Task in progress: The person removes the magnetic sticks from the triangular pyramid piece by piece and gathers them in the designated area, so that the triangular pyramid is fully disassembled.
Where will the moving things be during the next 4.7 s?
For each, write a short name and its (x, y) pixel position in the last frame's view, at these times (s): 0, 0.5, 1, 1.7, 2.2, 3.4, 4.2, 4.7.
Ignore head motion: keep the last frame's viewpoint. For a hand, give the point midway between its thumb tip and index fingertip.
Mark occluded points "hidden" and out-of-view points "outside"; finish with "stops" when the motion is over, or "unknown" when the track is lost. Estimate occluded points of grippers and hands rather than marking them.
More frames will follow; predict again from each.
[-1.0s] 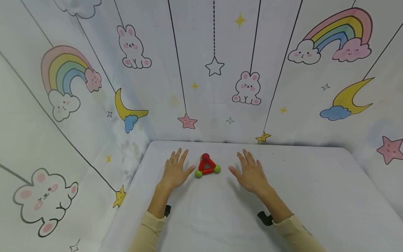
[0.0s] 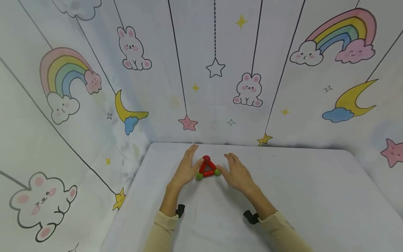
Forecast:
red magnetic ball: (207, 159) (207, 159) (207, 159) (206, 159) (205, 158) (194, 156) (189, 161) (187, 166)
red magnetic stick: (202, 167) (202, 167) hidden hidden hidden (197, 165) (194, 168) (195, 172)
left hand: (201, 153) (203, 152) (207, 155) (208, 155) (207, 155) (192, 151) (186, 156) (186, 162)
right hand: (223, 162) (217, 162) (212, 164) (210, 163) (211, 162) (223, 163) (231, 166) (235, 168)

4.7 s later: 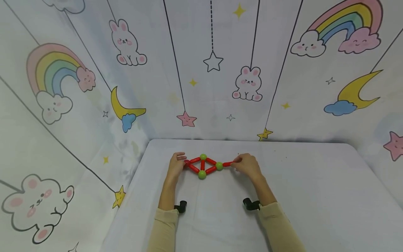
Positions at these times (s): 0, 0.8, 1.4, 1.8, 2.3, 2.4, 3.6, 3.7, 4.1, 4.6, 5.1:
magnetic stick and ball pyramid: (208, 166) (210, 167) (207, 168) (221, 166) (215, 165) (215, 165) (218, 168) (218, 168) (220, 169) (220, 168) (224, 171)
red magnetic ball: (186, 163) (187, 165) (187, 166) (187, 167) (188, 166) (188, 167) (189, 167) (189, 167) (186, 164) (183, 163) (178, 159)
left hand: (185, 159) (186, 161) (187, 161) (187, 161) (189, 161) (189, 161) (190, 161) (190, 161) (185, 160) (181, 158) (177, 155)
right hand: (234, 164) (237, 161) (205, 162) (197, 163) (192, 165) (193, 165) (192, 165) (192, 165) (193, 166) (191, 167) (194, 163)

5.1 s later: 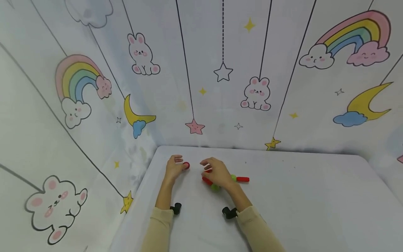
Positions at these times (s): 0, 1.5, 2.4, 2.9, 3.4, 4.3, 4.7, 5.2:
magnetic stick and ball pyramid: (232, 178) (217, 179) (217, 179) (218, 179) stops
red magnetic ball: (186, 165) (180, 158) stops
red magnetic stick: hidden (207, 181) (207, 181) (207, 181) (208, 181) (206, 182) (207, 182) (199, 177)
left hand: (185, 161) (180, 155) (183, 153) (198, 166) (203, 173) (203, 174) (202, 173) (195, 170)
right hand: (202, 169) (211, 167) (213, 179) (212, 183) (212, 184) (210, 180) stops

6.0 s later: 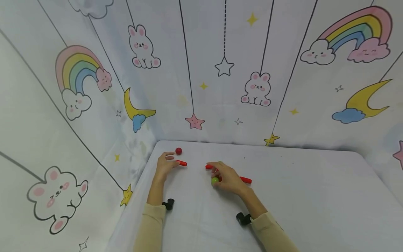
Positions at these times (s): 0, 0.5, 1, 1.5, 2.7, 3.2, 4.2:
left hand: (177, 158) (173, 158) (172, 158) (172, 158) (206, 162) (210, 165) (209, 164)
right hand: (211, 175) (212, 175) (211, 174) (213, 170) (221, 162) stops

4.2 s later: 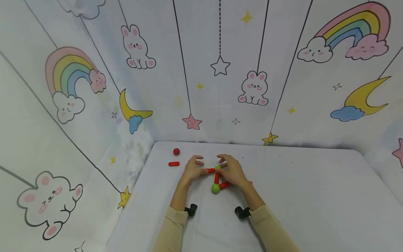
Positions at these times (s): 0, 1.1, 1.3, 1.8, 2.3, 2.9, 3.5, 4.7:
red magnetic stick: (210, 170) (196, 167) (192, 167) (182, 166) (176, 167) stops
left hand: (207, 165) (192, 162) (187, 161) (177, 161) (170, 163) (167, 165) (166, 164) (181, 156)
right hand: (218, 164) (221, 164) (220, 164) (220, 164) (220, 164) (220, 164) (220, 165) (218, 177)

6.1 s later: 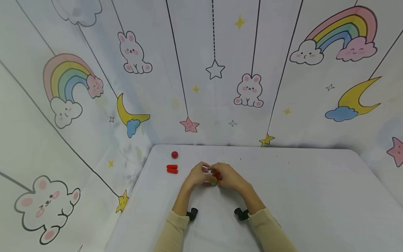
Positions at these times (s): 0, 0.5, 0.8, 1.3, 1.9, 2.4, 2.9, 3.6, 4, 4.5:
green magnetic ball: (213, 181) (213, 179) (210, 178) (204, 172) (194, 161) (191, 156) (191, 153) stops
left hand: (214, 174) (215, 175) (210, 173) (203, 166) (191, 156) (189, 152) (190, 150) stops

